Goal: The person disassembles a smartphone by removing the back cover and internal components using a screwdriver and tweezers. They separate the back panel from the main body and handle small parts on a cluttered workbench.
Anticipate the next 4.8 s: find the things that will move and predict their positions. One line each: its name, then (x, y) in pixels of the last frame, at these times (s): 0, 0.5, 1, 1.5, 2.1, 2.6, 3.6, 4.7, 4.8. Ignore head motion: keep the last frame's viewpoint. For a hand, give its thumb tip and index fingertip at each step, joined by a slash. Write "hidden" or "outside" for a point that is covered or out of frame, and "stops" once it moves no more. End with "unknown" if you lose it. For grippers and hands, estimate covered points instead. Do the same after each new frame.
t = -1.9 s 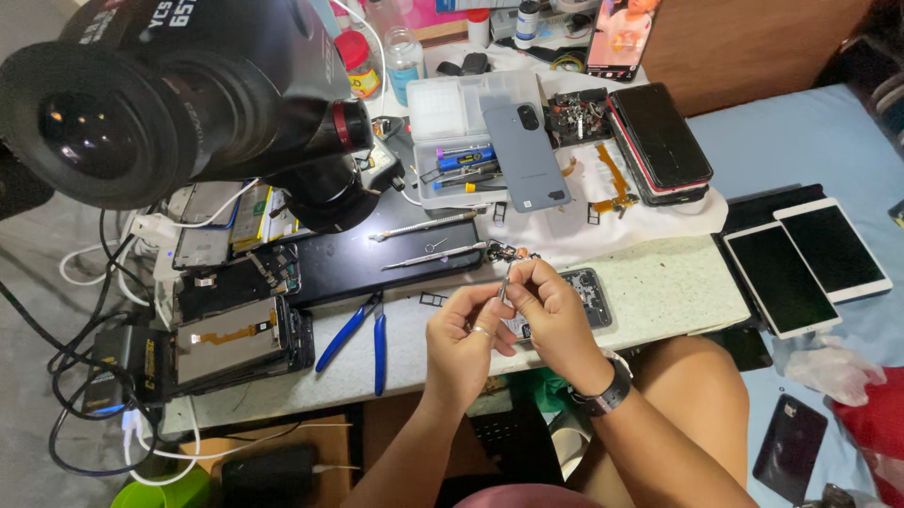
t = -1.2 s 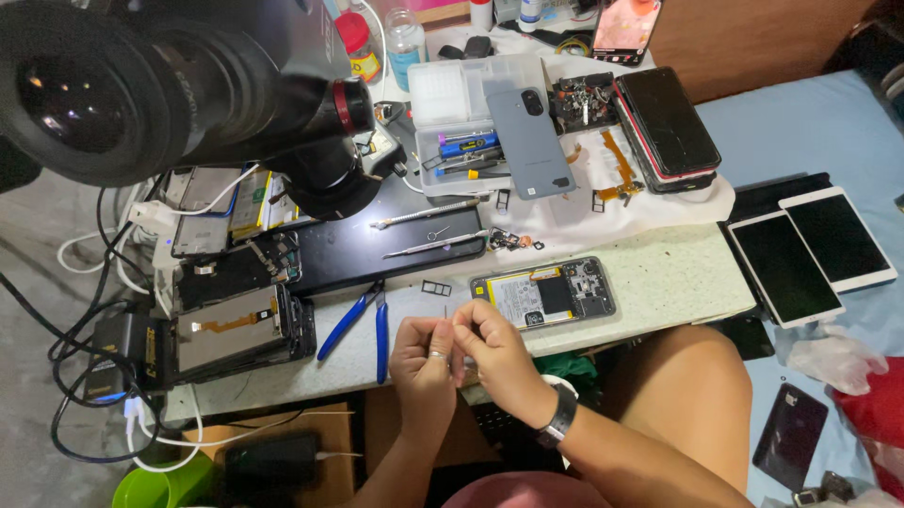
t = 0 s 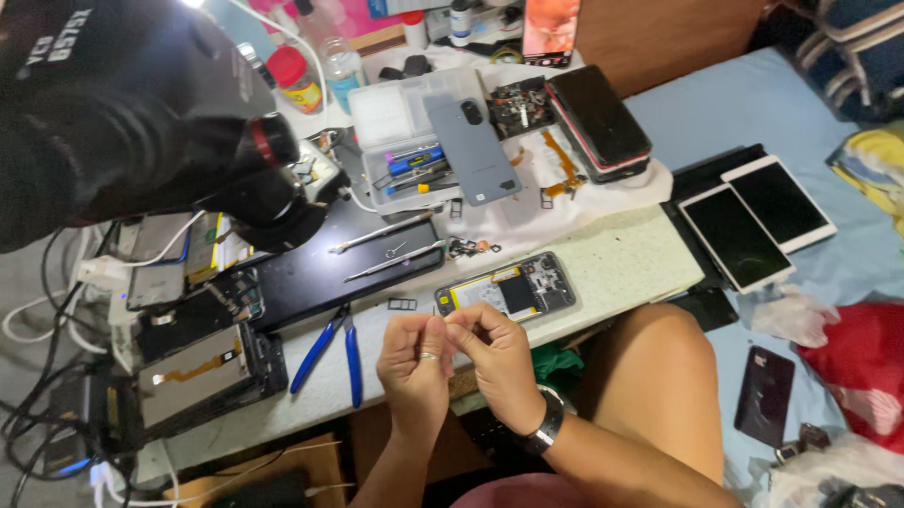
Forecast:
silver precision screwdriver with red cap: (448, 354) (443, 343) (440, 330) (449, 330) (464, 349) (431, 363) (440, 369) (464, 293) (462, 292)
left hand: (436, 325)/(437, 329) (436, 317)/(440, 314) (425, 299)/(425, 306) (422, 290)/(424, 297) (454, 289)/(461, 295) (429, 324)/(436, 334) (437, 326)/(443, 325) (484, 300)/(468, 282) (475, 301)/(468, 285)
right hand: (449, 328)/(448, 329) (444, 323)/(449, 326) (436, 302)/(431, 311) (446, 290)/(438, 301) (622, 186)/(611, 191) (548, 92)/(551, 91) (539, 99)/(544, 99) (493, 270)/(493, 260) (509, 263)/(507, 258)

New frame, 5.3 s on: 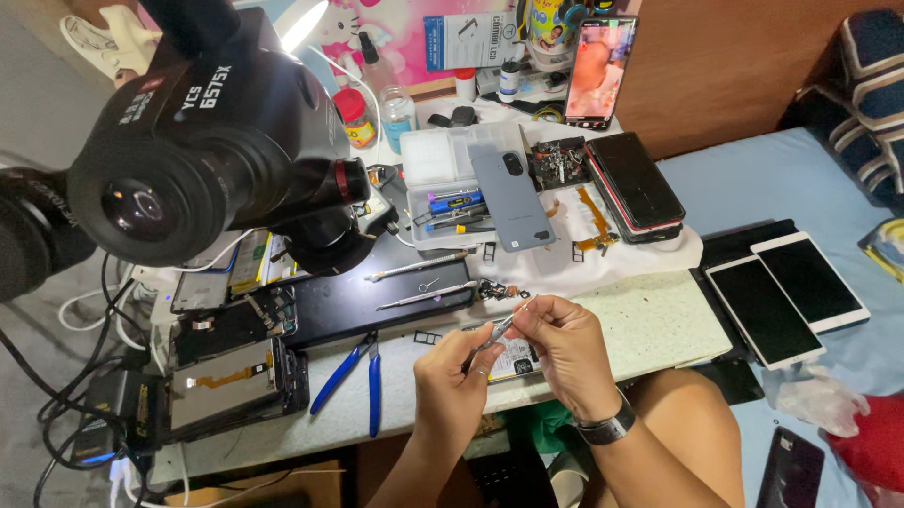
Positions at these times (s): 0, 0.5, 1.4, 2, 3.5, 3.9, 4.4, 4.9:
silver precision screwdriver with red cap: (489, 339) (496, 339) (501, 338) (463, 347) (458, 315) (457, 311) (457, 316) (462, 306)
left hand: (499, 347)/(489, 326) (506, 349)/(496, 323) (500, 350)/(500, 341) (454, 363)/(453, 339) (458, 317)/(448, 306) (453, 308)/(448, 297) (450, 309)/(454, 301) (462, 312)/(465, 292)
right hand: (523, 313)/(523, 315) (539, 304)/(535, 305) (532, 308)/(527, 307) (544, 318)/(540, 290) (484, 389)/(483, 353) stops

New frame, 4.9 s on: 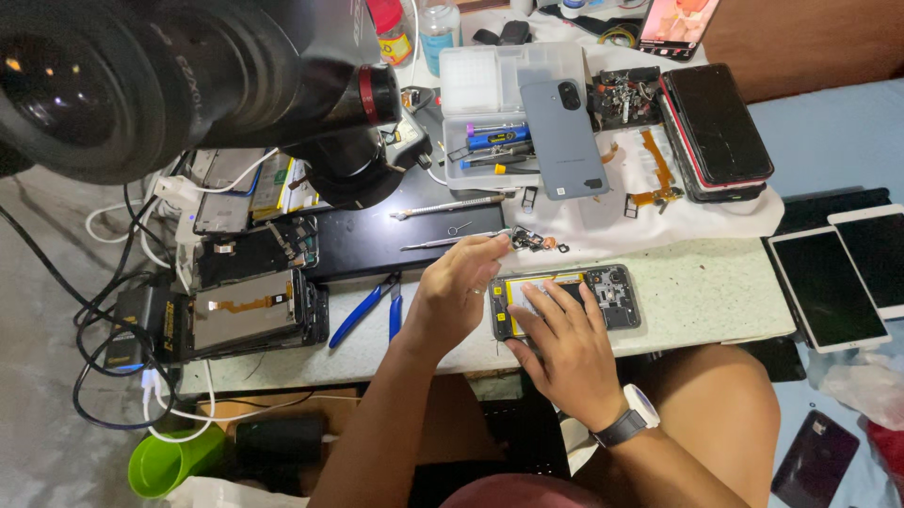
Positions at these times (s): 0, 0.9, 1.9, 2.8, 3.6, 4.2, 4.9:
left hand: (496, 263)/(502, 242) (497, 261)/(501, 236) (504, 271)/(494, 239) (500, 262)/(485, 239) (493, 264)/(454, 238) stops
right hand: (511, 343)/(515, 310) (511, 343)/(514, 310) (509, 345)/(512, 311) (510, 346)/(513, 312) (529, 314)/(533, 301) (539, 313)/(542, 302) (541, 310)/(544, 306)

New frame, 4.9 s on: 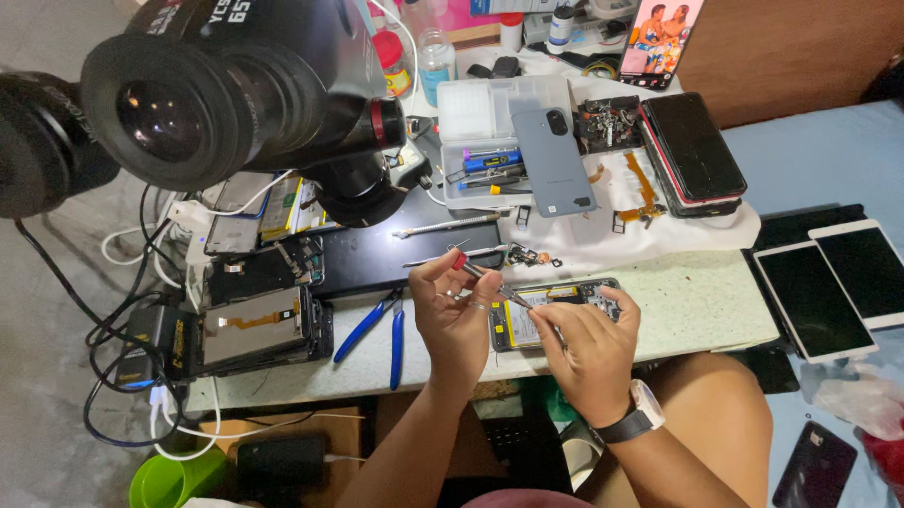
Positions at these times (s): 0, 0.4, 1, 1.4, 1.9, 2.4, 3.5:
silver precision screwdriver with red cap: (492, 282) (486, 284) (450, 303) (469, 293) (474, 279) (484, 278) (496, 273)
left hand: (494, 277)/(457, 255) (484, 278)/(448, 257) (454, 304)/(413, 280) (473, 294)/(428, 274) (475, 277)/(447, 260) (490, 275)/(476, 254) (502, 278)/(502, 255)
right hand: (538, 317)/(540, 313) (567, 287)/(567, 286) (605, 119)/(621, 128) (522, 322)/(520, 311) (553, 314)/(556, 298) (537, 332)/(541, 309) (538, 330)/(542, 308)

